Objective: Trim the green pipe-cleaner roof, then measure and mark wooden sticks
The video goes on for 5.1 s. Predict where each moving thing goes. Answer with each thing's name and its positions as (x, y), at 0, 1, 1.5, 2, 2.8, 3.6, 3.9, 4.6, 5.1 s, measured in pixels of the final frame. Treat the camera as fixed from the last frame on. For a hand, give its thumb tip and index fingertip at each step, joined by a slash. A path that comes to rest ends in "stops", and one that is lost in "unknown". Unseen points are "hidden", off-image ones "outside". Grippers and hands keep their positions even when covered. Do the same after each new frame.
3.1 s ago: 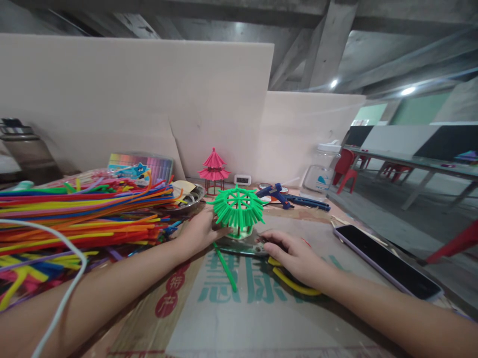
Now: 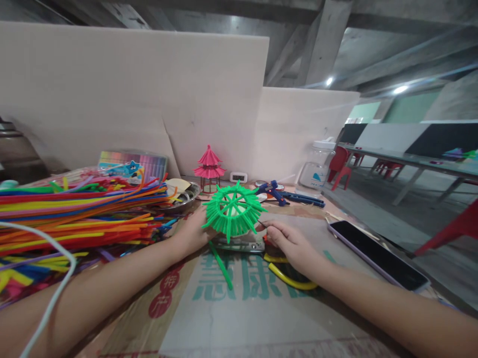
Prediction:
left hand: (228, 225)/(234, 215) (228, 226)/(237, 216) (229, 226)/(237, 215) (228, 226)/(237, 214) (226, 227)/(234, 214) (225, 223)/(231, 211) (223, 220)/(222, 210) (222, 222)/(232, 209) (224, 225)/(233, 217)

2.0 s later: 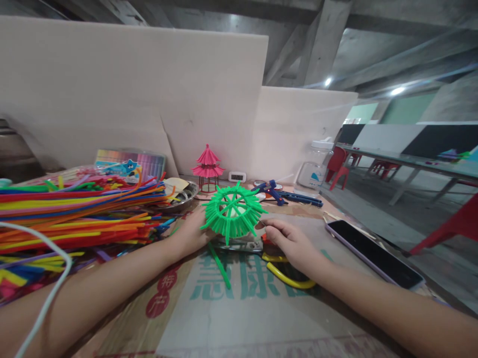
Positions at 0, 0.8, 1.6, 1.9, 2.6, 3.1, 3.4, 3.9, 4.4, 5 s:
single short wooden stick: (261, 227) (262, 226) (262, 221) (258, 226) (263, 222) (264, 222) (264, 225) (264, 224) (265, 224) (273, 221)
left hand: (227, 225)/(236, 214) (224, 226)/(232, 213) (224, 223)/(230, 211) (222, 220)/(221, 210) (221, 222)/(230, 209) (223, 225)/(231, 216) (226, 226)/(233, 216) (224, 227)/(234, 215) (224, 227)/(231, 216) (220, 228)/(226, 213)
right hand: (265, 227)/(256, 232) (265, 227)/(257, 235) (263, 226)/(259, 231) (260, 233)/(255, 233) (265, 226)/(256, 230) (266, 226)/(257, 228) (266, 226)/(257, 229) (266, 225)/(259, 231) (264, 225)/(258, 231) (270, 225)/(267, 227)

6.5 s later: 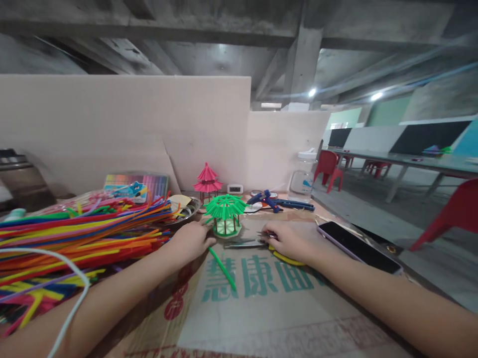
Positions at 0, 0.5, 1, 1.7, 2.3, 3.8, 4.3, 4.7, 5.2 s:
green pipe-cleaner pavilion: (226, 214) (226, 214) (226, 214) (226, 214) (224, 212) (229, 182) (230, 192) stops
short green pipe cleaner: (223, 268) (212, 237) (205, 215) (208, 212) hidden hidden hidden hidden hidden
single short wooden stick: (264, 234) (263, 232) (261, 231) (315, 214) (320, 226) hidden hidden hidden hidden
right hand: (268, 238)/(264, 238) (264, 237)/(261, 235) (263, 234)/(259, 222) (315, 228)/(315, 218) (320, 219)/(331, 221) (318, 224)/(320, 218) (318, 223)/(319, 218) (316, 221)/(318, 215) (307, 200)/(308, 201)

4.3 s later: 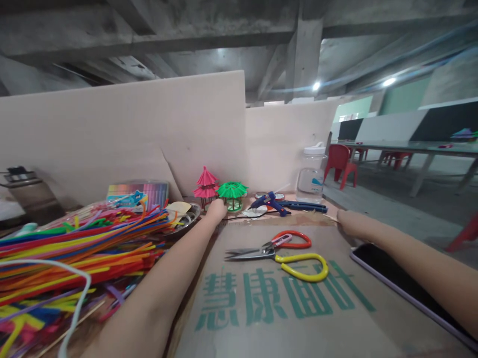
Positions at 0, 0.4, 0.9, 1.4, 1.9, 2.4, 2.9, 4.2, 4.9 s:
bunch of wooden sticks: hidden hidden (328, 196) (287, 232) (255, 235) (248, 239) (252, 251) (252, 249) (247, 242)
single short wooden stick: hidden hidden hidden hidden hidden hidden hidden (290, 223) (265, 243)
left hand: (233, 205)/(230, 200) (227, 216)/(228, 211) (232, 242)/(237, 240) (262, 249)/(267, 237) (259, 255)/(261, 250) (250, 241)/(252, 248) (257, 247)/(261, 251) (259, 251)/(257, 263) (257, 246)/(256, 257)
right hand: (332, 227)/(334, 221) (330, 224)/(332, 218) (318, 202)/(320, 202) (275, 216)/(272, 216) (247, 226)/(248, 231) (246, 230)/(241, 232) (243, 242)/(237, 239) (291, 228)/(297, 229) (264, 246)/(266, 246)

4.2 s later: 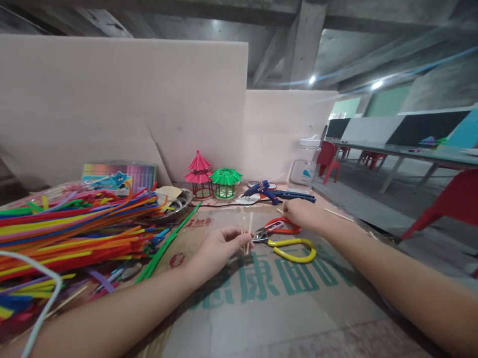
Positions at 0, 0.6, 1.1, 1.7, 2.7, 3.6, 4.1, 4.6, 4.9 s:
single short wooden stick: (281, 211) (259, 228) hidden hidden hidden hidden hidden hidden hidden
right hand: (282, 215)/(287, 217) (259, 230)/(261, 230) (247, 232)/(248, 229) (333, 214)/(333, 210) (319, 218)/(320, 212) (365, 231)/(369, 228) (375, 239)/(370, 232) (395, 245)/(373, 239) (415, 264)/(376, 241)

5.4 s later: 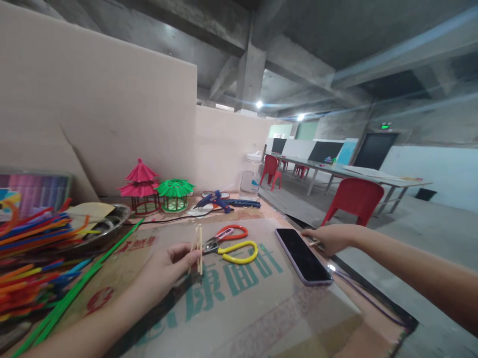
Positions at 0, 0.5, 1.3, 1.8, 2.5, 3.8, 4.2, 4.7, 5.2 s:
bunch of wooden sticks: (199, 249) (198, 249) (181, 246) (185, 258) (187, 261) hidden (187, 268) (189, 264) (188, 264)
left hand: (206, 251)/(201, 264) (205, 252)/(200, 263) (187, 247)/(189, 254) (186, 261)/(188, 271) (186, 269)/(186, 282) (141, 290)/(156, 265) (188, 263)/(196, 259) (196, 265)/(203, 258) (195, 265)/(204, 261)
right hand: (324, 252)/(301, 235) (276, 227)/(275, 235) (186, 240)/(179, 243) (172, 260)/(161, 257) (170, 266)/(172, 271) (178, 255)/(182, 262) (167, 277)/(177, 283) (170, 281)/(162, 274) (174, 284)/(168, 289)

